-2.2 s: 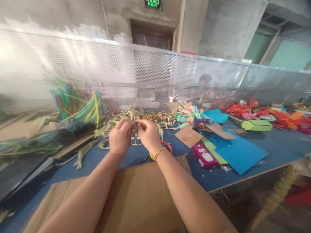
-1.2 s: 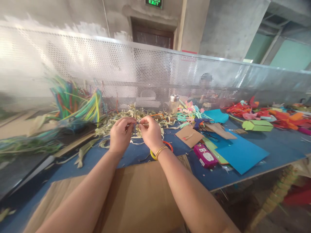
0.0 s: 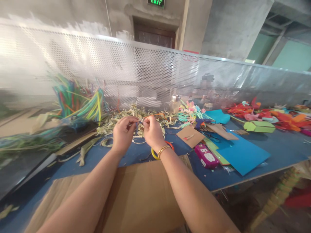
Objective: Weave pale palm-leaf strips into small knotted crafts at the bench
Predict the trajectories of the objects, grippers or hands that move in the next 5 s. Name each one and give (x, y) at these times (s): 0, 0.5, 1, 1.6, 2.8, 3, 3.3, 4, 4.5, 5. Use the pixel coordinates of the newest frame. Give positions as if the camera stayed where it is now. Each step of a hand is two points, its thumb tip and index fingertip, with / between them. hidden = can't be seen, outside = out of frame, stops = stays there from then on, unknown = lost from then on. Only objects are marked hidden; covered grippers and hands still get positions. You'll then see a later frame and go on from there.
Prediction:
right hand: (146, 123)/(145, 123) (142, 124)/(142, 125) (144, 123)/(143, 124) (142, 123)/(144, 122) (141, 128)/(141, 128) (140, 128)/(139, 129) (142, 126)/(141, 128) stops

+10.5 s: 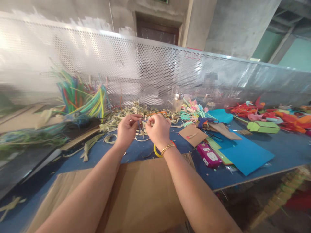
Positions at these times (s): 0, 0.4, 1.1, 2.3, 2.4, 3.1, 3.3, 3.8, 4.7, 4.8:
left hand: (141, 122)/(138, 122) (139, 122)/(136, 122) (132, 121)/(132, 120) (145, 125)/(145, 126) (144, 124)/(144, 124) (144, 126)/(148, 127) (144, 125)/(147, 125) (144, 125)/(146, 123) (143, 124)/(144, 124) (143, 124)/(143, 124)
right hand: (150, 123)/(150, 123) (152, 122)/(152, 123) (157, 116)/(157, 114) (148, 122)/(146, 124) (147, 122)/(145, 123) (149, 121)/(148, 123) (149, 122)/(148, 123) (147, 121)/(146, 125) stops

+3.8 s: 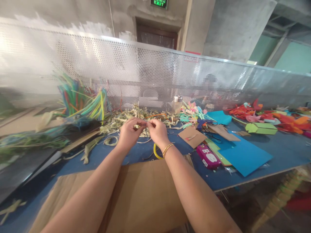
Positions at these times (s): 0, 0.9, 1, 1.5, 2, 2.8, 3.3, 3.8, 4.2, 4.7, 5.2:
left hand: (144, 127)/(146, 125) (144, 126)/(144, 126) (143, 126)/(144, 126) (144, 127)/(144, 125) (141, 125)/(142, 126) (144, 127)/(145, 125) (143, 125)/(142, 126) (144, 124)/(139, 124) (146, 125)/(142, 124) (142, 125)/(144, 124) (141, 124)/(142, 123)
right hand: (147, 123)/(146, 127) (148, 125)/(148, 129) (149, 125)/(148, 129) (151, 120)/(151, 123) (153, 122)/(148, 123) (148, 123)/(148, 127) (154, 118)/(158, 127) (145, 132)/(152, 138) (149, 126)/(144, 120) (145, 127)/(146, 121) (148, 125)/(144, 121)

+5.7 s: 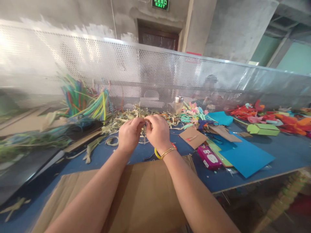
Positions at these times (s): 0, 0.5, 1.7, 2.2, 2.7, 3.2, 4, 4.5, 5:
right hand: (149, 123)/(145, 121) (147, 124)/(145, 125) (148, 124)/(149, 124) (147, 124)/(150, 125) (147, 124)/(149, 119) (154, 116)/(152, 121) (152, 125)/(151, 121) (162, 126)/(161, 125) (152, 123)/(150, 124)

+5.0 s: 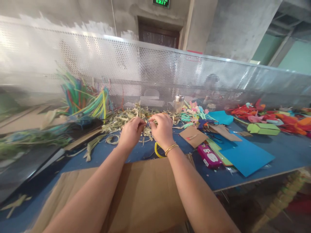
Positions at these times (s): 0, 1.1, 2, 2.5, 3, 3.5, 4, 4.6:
small woven palm-leaf strip craft: (147, 123) (147, 123) (148, 123) (148, 124) (146, 122) (146, 123) (132, 120) (134, 117)
scissors with yellow and orange handles: (163, 146) (163, 146) (163, 146) (163, 146) (163, 146) (163, 146) (163, 146) (172, 140)
left hand: (144, 125)/(145, 126) (143, 124)/(144, 125) (149, 124)/(145, 124) (146, 123)/(144, 125) (144, 123)/(142, 125) (144, 123)/(139, 127) (133, 120)/(129, 124) (135, 121)/(134, 124)
right hand: (152, 122)/(151, 122) (147, 125)/(147, 129) (153, 123)/(152, 125) (155, 123)/(155, 123) (153, 122)/(153, 124) (148, 126)/(149, 127) (166, 136)/(169, 135) (174, 147)/(173, 137)

